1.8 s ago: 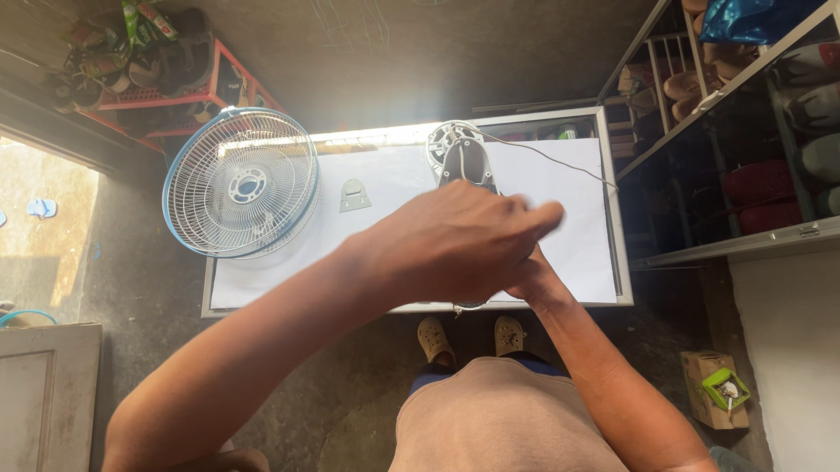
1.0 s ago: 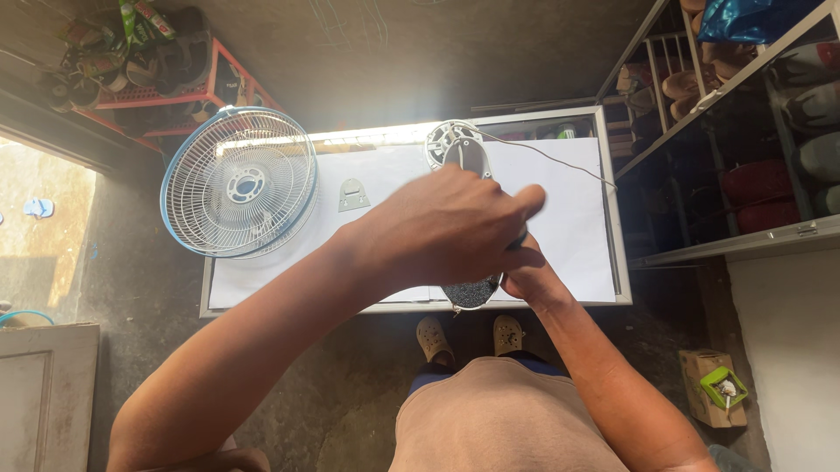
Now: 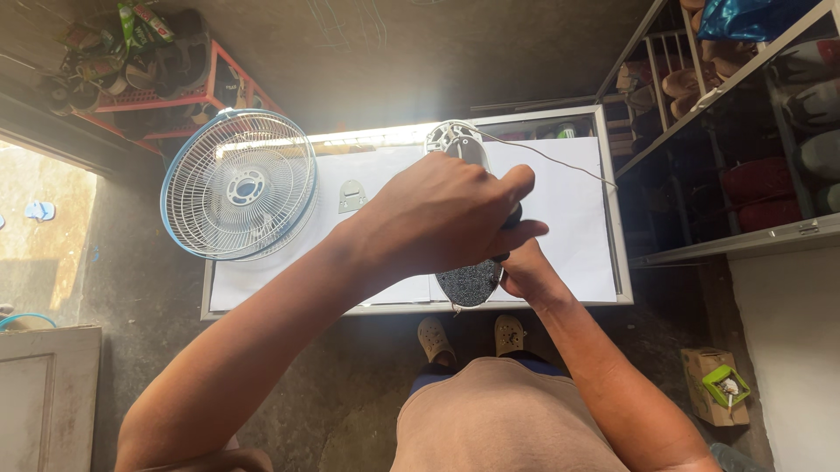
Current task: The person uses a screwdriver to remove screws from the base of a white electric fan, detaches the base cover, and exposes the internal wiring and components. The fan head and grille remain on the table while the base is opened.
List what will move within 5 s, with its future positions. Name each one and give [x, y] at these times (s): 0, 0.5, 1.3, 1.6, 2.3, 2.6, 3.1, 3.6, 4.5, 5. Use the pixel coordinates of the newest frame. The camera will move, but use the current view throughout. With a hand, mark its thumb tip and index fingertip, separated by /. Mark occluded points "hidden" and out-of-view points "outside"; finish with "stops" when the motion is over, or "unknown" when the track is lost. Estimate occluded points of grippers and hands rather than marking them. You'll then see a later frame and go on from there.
red and black screwdriver: [507, 220] [443, 221] [399, 248] [366, 257] hidden hidden hidden hidden [270, 263] [307, 315]
black oval base cover: [467, 252] [467, 248] [463, 233] [467, 239] [483, 248] [484, 248] [481, 249] [477, 251] [335, 189] [333, 232]
small screw with black rubber foot: [496, 281] [494, 278] hidden hidden [339, 251] [338, 250] [335, 249] [335, 249] [335, 249] hidden
left hand: [542, 232]/[494, 205] [478, 220]/[476, 193] [488, 273]/[490, 267] [466, 260]/[467, 244] [343, 260]/[344, 252] [350, 254]/[349, 240] [462, 206]/[459, 188] [466, 201]/[456, 193] [277, 188]/[278, 184] [318, 270]/[311, 263]
right hand: [476, 231]/[471, 217] [478, 220]/[475, 188] [482, 225]/[483, 188] [482, 224]/[480, 187] [488, 227]/[478, 196] [488, 228]/[479, 195] [488, 228]/[480, 191] [491, 225]/[481, 192] [506, 200]/[466, 197] [502, 201]/[468, 198]

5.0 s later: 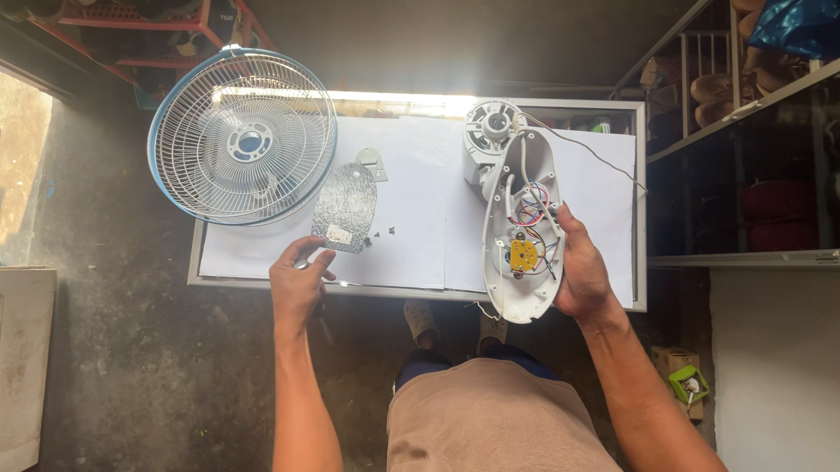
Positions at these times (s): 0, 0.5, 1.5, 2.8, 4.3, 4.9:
white fan body with motor: [520, 210] [508, 204] [520, 200] [531, 199] [589, 171] [576, 180]
red and black screwdriver: [316, 299] [331, 282] [347, 269] hidden [454, 218] [454, 218]
black oval base cover: [345, 207] [368, 208] [370, 197] stops
left hand: [332, 251]/[323, 242] [344, 235]/[340, 230] [363, 226]/[359, 217] [452, 224]/[443, 204] [553, 190]/[559, 200] [548, 197]/[544, 204]
right hand: [562, 206]/[520, 197] [558, 207]/[517, 196] [559, 212]/[526, 193] [565, 219]/[533, 195] [622, 219]/[573, 222] [609, 220]/[580, 218]

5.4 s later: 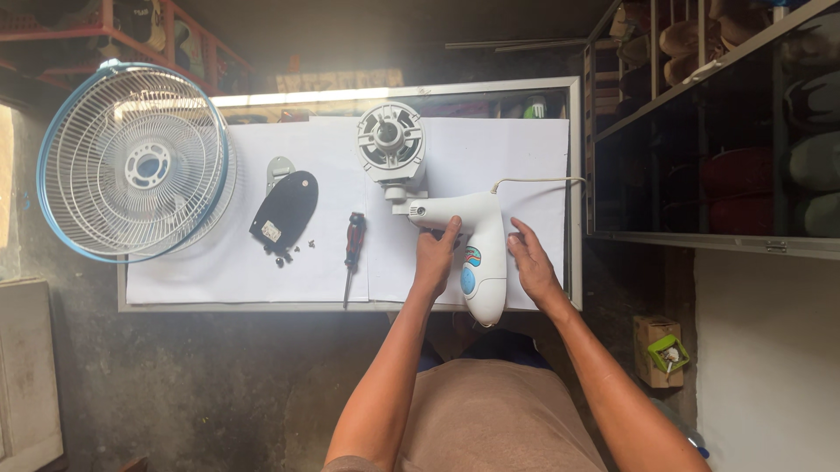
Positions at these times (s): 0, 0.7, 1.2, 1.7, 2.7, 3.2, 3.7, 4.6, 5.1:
red and black screwdriver: [353, 253] [358, 252] [431, 248] [470, 207] [459, 199] [457, 199] [454, 202] [444, 211] [446, 207]
left hand: [458, 220]/[458, 223] [367, 254]/[348, 242] [431, 269]/[422, 234] [412, 230]/[401, 215] [425, 223]/[419, 212] [424, 223]/[419, 210] [425, 220]/[421, 220] stops
right hand: [512, 239]/[513, 222] [407, 280]/[403, 257] [440, 249]/[436, 232] [479, 209]/[492, 186] [467, 208]/[480, 186] [465, 208]/[477, 186] [471, 199]/[492, 189] [459, 214]/[481, 206] [464, 211]/[484, 200]

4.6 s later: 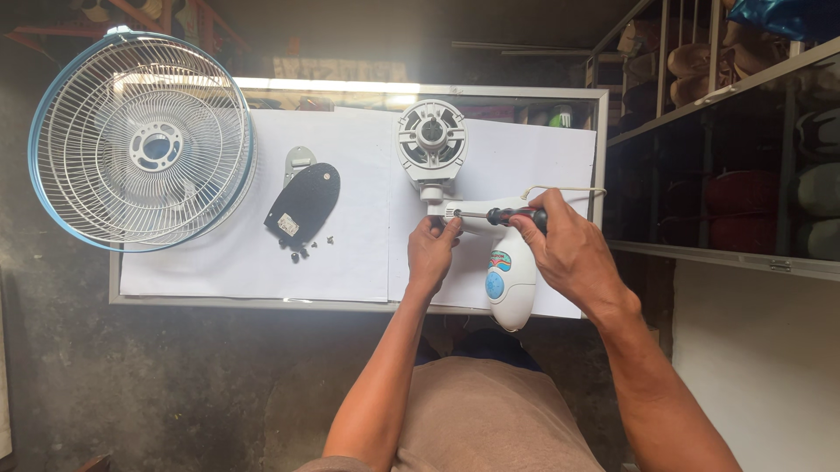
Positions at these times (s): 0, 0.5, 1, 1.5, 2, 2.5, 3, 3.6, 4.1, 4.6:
right hand: [516, 219]/[535, 211] [522, 216]/[538, 205] [516, 232]/[535, 225] [526, 205]/[548, 183] [515, 193]/[534, 195] [505, 205]/[537, 196] [519, 212]/[538, 209] [509, 214]/[534, 216] [520, 219]/[539, 202] [519, 214]/[540, 190]

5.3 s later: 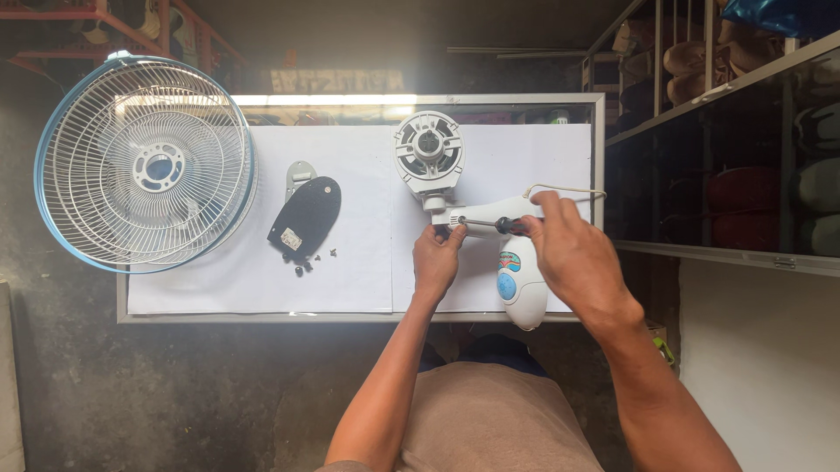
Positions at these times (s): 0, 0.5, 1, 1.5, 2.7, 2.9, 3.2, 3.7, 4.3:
red and black screwdriver: [512, 226] [510, 218] [524, 217] [535, 213] [535, 220] [531, 223] [529, 222] [531, 226] [530, 229]
left hand: [463, 227]/[454, 235] [463, 227]/[455, 235] [495, 223]/[503, 183] [522, 223]/[537, 214] [518, 235]/[538, 211] [521, 240]/[539, 211] [518, 242]/[539, 215] [510, 234]/[534, 221] [514, 237]/[536, 226]
right hand: [527, 223]/[539, 206] [508, 225]/[520, 201] [515, 223]/[544, 203] [528, 222]/[559, 199] [538, 232]/[546, 211] [538, 238]/[546, 212] [535, 233]/[547, 215] [546, 241]/[544, 215] [537, 246]/[543, 222]

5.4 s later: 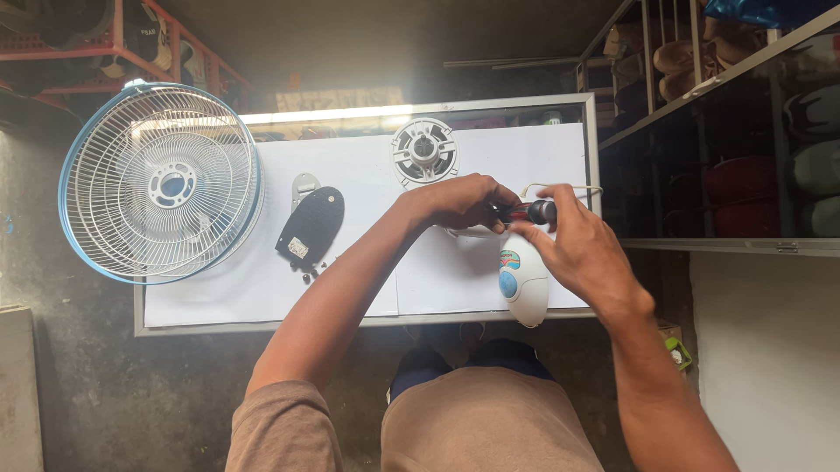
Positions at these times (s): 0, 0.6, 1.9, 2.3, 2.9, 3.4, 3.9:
right hand: [520, 231]/[542, 202] [523, 221]/[536, 206] [513, 225]/[531, 196] [516, 217]/[522, 195] [520, 211]/[538, 199] [524, 208]/[537, 196] [530, 208]/[540, 195]

